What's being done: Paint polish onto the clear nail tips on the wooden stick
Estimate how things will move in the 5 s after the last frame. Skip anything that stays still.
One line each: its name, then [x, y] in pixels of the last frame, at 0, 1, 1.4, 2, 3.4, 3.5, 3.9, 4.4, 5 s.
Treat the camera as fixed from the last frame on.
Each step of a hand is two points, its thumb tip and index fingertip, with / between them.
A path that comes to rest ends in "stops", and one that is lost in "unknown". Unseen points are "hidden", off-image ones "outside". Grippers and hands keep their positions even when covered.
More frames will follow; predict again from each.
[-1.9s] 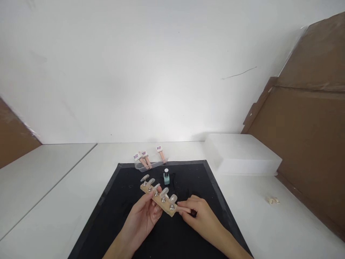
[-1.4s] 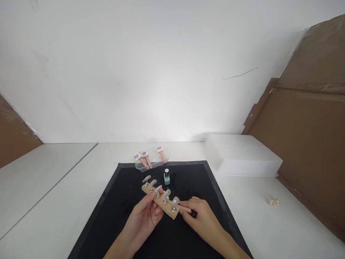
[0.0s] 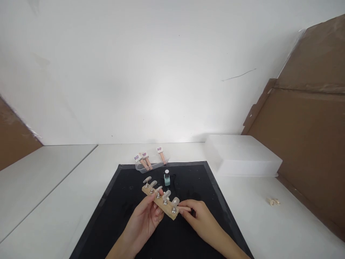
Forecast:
wooden stick with clear nail tips: [160, 201] [161, 202] [161, 202] [161, 203] [174, 224] [174, 224] [175, 226] stops
pink-handled nail polish brush: [185, 209] [186, 209] [186, 209] [186, 208] [197, 207] [196, 208] [196, 205] [195, 209] [196, 209]
left hand: [159, 193]/[163, 192] [159, 193]/[163, 193] [160, 192]/[163, 192] [159, 193]/[164, 192] [178, 216]/[177, 216] [179, 217]/[177, 217] [180, 219]/[178, 219] [184, 223]/[180, 222] [186, 225]/[181, 225]
right hand: [182, 209]/[175, 210] [181, 207]/[177, 213] [181, 206]/[177, 212] [183, 207]/[179, 212] [196, 204]/[194, 205] [194, 205]/[193, 207] [193, 200]/[194, 204] [192, 206]/[193, 212] [192, 203]/[194, 213]

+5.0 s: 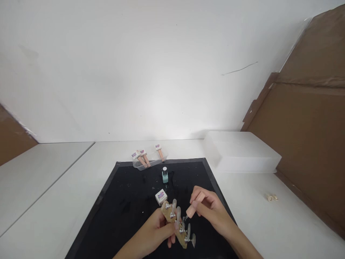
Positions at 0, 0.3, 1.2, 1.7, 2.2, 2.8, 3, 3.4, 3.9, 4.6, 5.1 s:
left hand: [185, 222]/[179, 222] [185, 225]/[178, 226] [185, 228]/[179, 229] [185, 228]/[179, 230] [185, 230]/[178, 231] [185, 229]/[178, 227] [184, 229]/[177, 229] [180, 228]/[178, 225] [173, 221]/[173, 218] [174, 220]/[175, 220] [173, 217]/[175, 219]
right hand: [191, 199]/[194, 210] [192, 201]/[193, 208] [193, 198]/[195, 208] [193, 200]/[194, 209] [191, 199]/[193, 208] [192, 195]/[194, 204] [190, 200]/[192, 207] [194, 203]/[192, 207] [194, 208]/[191, 205] [194, 205]/[193, 209] [193, 213]/[191, 211]

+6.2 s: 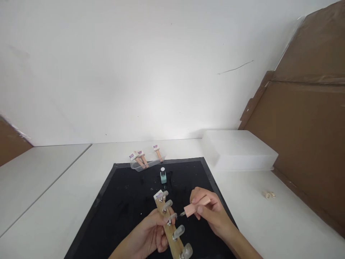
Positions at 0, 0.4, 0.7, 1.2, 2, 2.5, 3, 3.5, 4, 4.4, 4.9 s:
wooden stick with clear nail tips: [170, 228] [171, 229] [171, 231] [172, 234] [172, 220] [165, 211] [163, 209] [166, 218] [168, 221] stops
pink-handled nail polish brush: [196, 206] [194, 204] [195, 205] [196, 201] [195, 187] [192, 189] [190, 194] [199, 194] [194, 204] [194, 202] [197, 206]
left hand: [171, 217]/[172, 221] [172, 218]/[174, 222] [173, 223]/[173, 220] [174, 230]/[175, 225] [175, 221]/[175, 219] [166, 215]/[167, 211] [169, 211]/[169, 202] [174, 214]/[174, 215] [179, 223]/[174, 219] stops
right hand: [196, 207]/[192, 205] [191, 202]/[192, 205] [194, 202]/[190, 204] [191, 195]/[194, 202] [196, 183]/[192, 184] [188, 194]/[187, 190] [185, 206]/[186, 197] [202, 192]/[196, 195] [196, 201]/[189, 206] [195, 197]/[192, 206] [202, 198]/[197, 209]

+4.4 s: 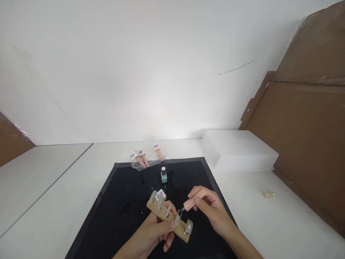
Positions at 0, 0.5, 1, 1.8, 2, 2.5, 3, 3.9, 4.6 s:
wooden stick with clear nail tips: [168, 219] [167, 219] [169, 219] [168, 220] [167, 220] [152, 203] [147, 201] [149, 202] [151, 202]
pink-handled nail polish brush: [194, 200] [196, 204] [196, 206] [196, 202] [198, 193] [191, 201] [181, 219] [176, 214] [177, 213]
left hand: [179, 220]/[174, 217] [178, 220]/[173, 216] [180, 220]/[176, 216] [180, 221]/[175, 218] [177, 221]/[174, 218] [161, 201]/[159, 199] [155, 198]/[151, 197] stops
right hand: [195, 196]/[192, 205] [202, 197]/[197, 207] [192, 203]/[189, 210] [192, 200]/[191, 202] [195, 189]/[194, 192] [185, 201]/[186, 203] [177, 215]/[187, 221] [173, 210]/[179, 217] [172, 209]/[176, 214]

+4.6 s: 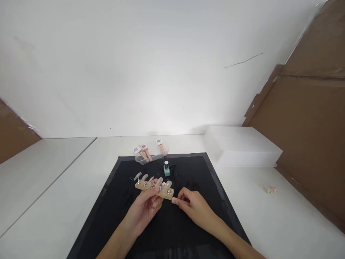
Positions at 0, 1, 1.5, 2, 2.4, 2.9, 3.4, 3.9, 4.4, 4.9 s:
wooden stick with clear nail tips: [154, 191] [156, 190] [156, 190] [157, 191] [165, 201] [171, 204] [169, 205] [171, 205] stops
pink-handled nail polish brush: [178, 202] [181, 200] [181, 200] [187, 195] [201, 185] [196, 193] [199, 191] [196, 198] [199, 197] [199, 193]
left hand: [160, 187]/[156, 186] [162, 188]/[158, 187] [162, 188]/[159, 187] [164, 189]/[161, 187] [175, 201]/[172, 199] [181, 206]/[177, 203] [180, 208]/[176, 206] [180, 212]/[179, 207] [179, 211]/[179, 207] [182, 215]/[180, 210]
right hand: [175, 199]/[178, 203] [176, 197]/[179, 202] [177, 197]/[179, 202] [182, 191]/[187, 195] [199, 185]/[198, 184] [192, 197]/[191, 195] [196, 194]/[196, 198] [190, 194]/[188, 211] [193, 191]/[192, 209] [194, 187]/[194, 205]

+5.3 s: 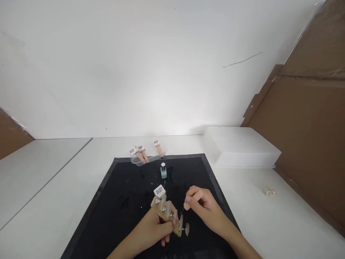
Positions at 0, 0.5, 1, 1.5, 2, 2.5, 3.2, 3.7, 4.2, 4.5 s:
pink-handled nail polish brush: [192, 201] [192, 200] [191, 208] [191, 206] [192, 197] [198, 198] [191, 204] [192, 208] [191, 207] [195, 201]
left hand: [176, 227]/[176, 219] [175, 227]/[176, 220] [173, 218]/[170, 215] [171, 216]/[170, 212] [167, 216]/[167, 210] [166, 216]/[165, 209] [168, 216]/[169, 209] [169, 218]/[168, 211] [167, 219]/[167, 212] [165, 221]/[166, 213]
right hand: [186, 195]/[189, 214] [186, 196]/[189, 214] [187, 208]/[181, 214] [187, 206]/[181, 209] [190, 200]/[184, 195] [195, 195]/[189, 195] [185, 203]/[182, 207] [187, 208]/[182, 210] [184, 210]/[181, 211] [188, 200]/[186, 206]

